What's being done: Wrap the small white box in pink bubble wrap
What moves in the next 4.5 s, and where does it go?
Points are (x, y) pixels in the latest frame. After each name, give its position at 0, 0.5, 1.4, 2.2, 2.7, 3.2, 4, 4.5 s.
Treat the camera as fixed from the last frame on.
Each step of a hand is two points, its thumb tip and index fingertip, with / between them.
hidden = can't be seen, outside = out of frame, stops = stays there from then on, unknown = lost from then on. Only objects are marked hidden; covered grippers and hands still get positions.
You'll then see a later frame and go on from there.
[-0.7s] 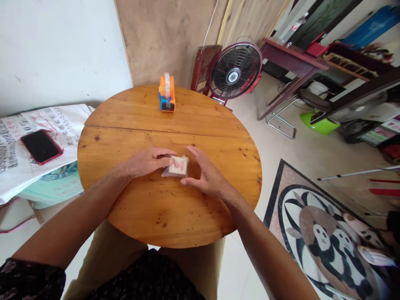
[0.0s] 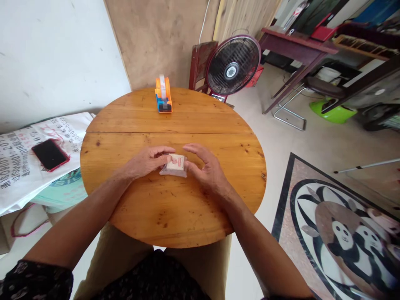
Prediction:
left hand: (173, 158)/(176, 153) (173, 162)/(177, 155) (172, 160)/(176, 157) (172, 160)/(176, 157) (163, 155)/(163, 149) (173, 165)/(170, 153) (172, 157)/(174, 156) (171, 160)/(175, 157)
right hand: (184, 163)/(180, 149) (178, 152)/(176, 155) (175, 165)/(171, 163) (176, 172)/(175, 152) (178, 178)/(185, 146) (177, 172)/(179, 153) (172, 172)/(176, 149) (174, 171)/(176, 152)

